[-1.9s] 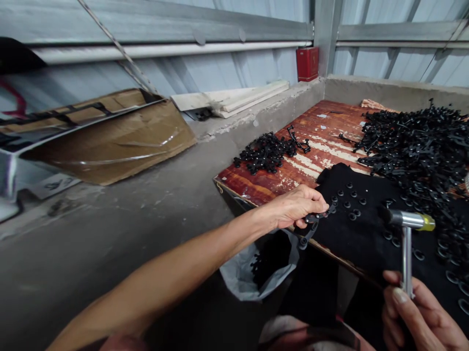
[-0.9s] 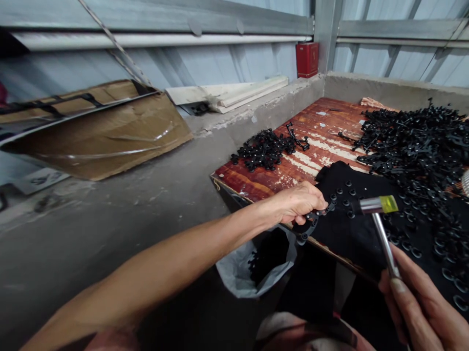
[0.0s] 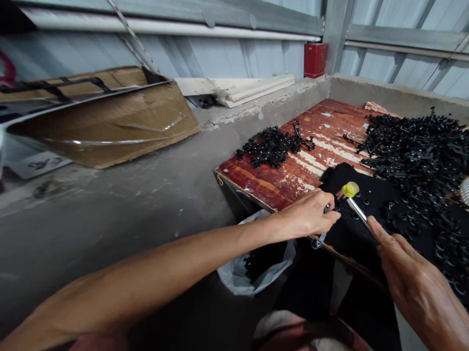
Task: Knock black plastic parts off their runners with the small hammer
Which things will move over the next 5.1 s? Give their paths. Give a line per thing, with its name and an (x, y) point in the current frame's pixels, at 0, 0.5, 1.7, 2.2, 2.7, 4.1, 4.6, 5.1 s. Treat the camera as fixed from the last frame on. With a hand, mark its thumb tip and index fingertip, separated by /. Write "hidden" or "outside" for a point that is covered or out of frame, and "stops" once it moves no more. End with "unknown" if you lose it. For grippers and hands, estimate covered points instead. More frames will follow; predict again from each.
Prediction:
small hammer with yellow and black tips: (358, 211) (357, 211) (365, 210) (365, 209) (365, 208) hidden outside outside
black plastic runner with parts: hidden hidden hidden hidden hidden (392, 173) (437, 226) (424, 212)
left hand: (338, 216)/(331, 217) (333, 219)/(328, 221) (330, 218)/(321, 225) (326, 223)/(322, 228) (326, 224)/(321, 227) (388, 165)/(386, 164) (436, 225)/(410, 220) (443, 223)/(422, 219)
right hand: (384, 256)/(367, 219) (388, 259)/(368, 220) (392, 252)/(376, 218) unknown

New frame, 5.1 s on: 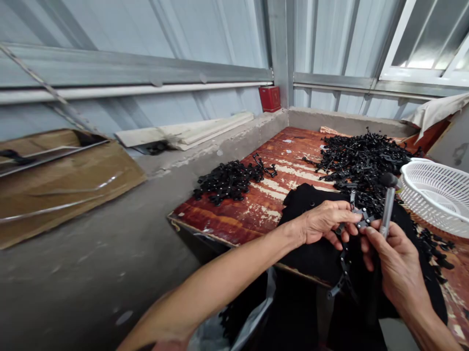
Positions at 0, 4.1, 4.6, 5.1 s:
small hammer with yellow and black tips: (388, 211) hidden hidden (333, 217)
black plastic runner with parts: (356, 216) (288, 217) stops
left hand: (365, 224)/(357, 223) (291, 215)/(281, 210) stops

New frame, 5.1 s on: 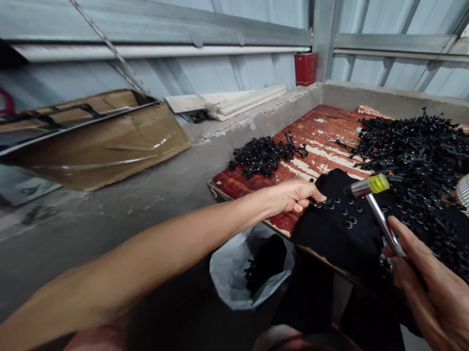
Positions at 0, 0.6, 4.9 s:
small hammer with yellow and black tips: (379, 213) (355, 208) hidden
black plastic runner with parts: (322, 202) (321, 204) (330, 191)
left hand: (322, 201)/(316, 195) (323, 203)/(317, 196) (331, 191)/(326, 187)
right hand: (395, 264)/(392, 224) (389, 253)/(367, 216) unknown

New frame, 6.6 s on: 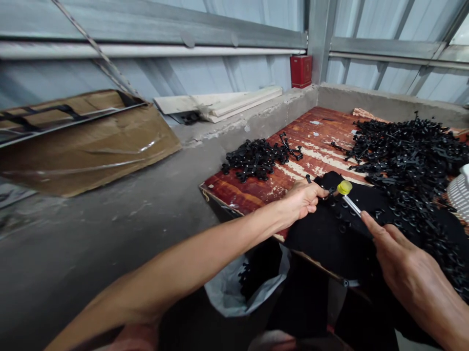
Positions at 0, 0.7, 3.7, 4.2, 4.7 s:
small hammer with yellow and black tips: (353, 206) (355, 206) hidden hidden (389, 241)
black plastic runner with parts: (323, 193) (323, 193) (335, 260) (334, 260) (333, 263)
left hand: (329, 195)/(317, 188) (328, 195)/(317, 190) (340, 232)/(339, 232) (339, 232)/(339, 232) (337, 231)/(340, 230)

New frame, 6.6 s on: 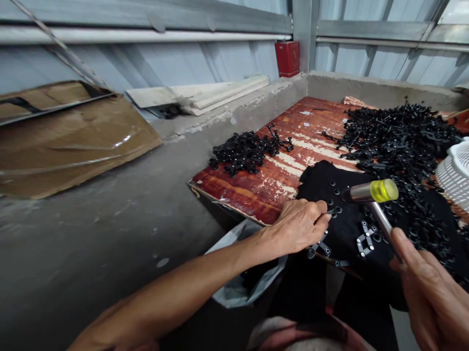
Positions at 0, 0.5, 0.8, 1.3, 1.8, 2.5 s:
small hammer with yellow and black tips: hidden (376, 219) (366, 217) (397, 213) (385, 216) (443, 237)
black plastic runner with parts: (321, 241) (321, 235) (328, 235) (342, 237) (337, 231) (324, 222)
left hand: (326, 215)/(320, 222) (328, 220)/(321, 223) (352, 266)/(336, 268) (339, 230)/(327, 206) (345, 227)/(339, 238) (327, 212)/(313, 220)

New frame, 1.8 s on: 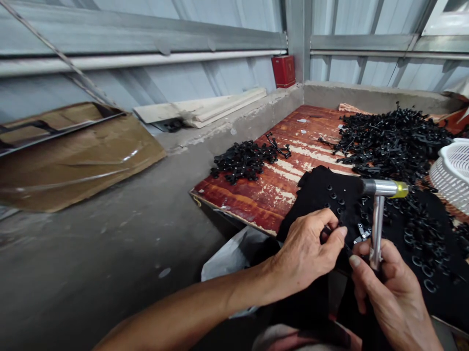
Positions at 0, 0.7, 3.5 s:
small hammer with yellow and black tips: (378, 217) (436, 236) (373, 226)
black plastic runner with parts: (333, 234) (322, 226) (324, 226)
left hand: (341, 230)/(335, 241) (324, 216)/(311, 224) (323, 217)/(312, 227)
right hand: (352, 250)/(357, 254) (407, 262)/(407, 258) (386, 269)/(381, 237)

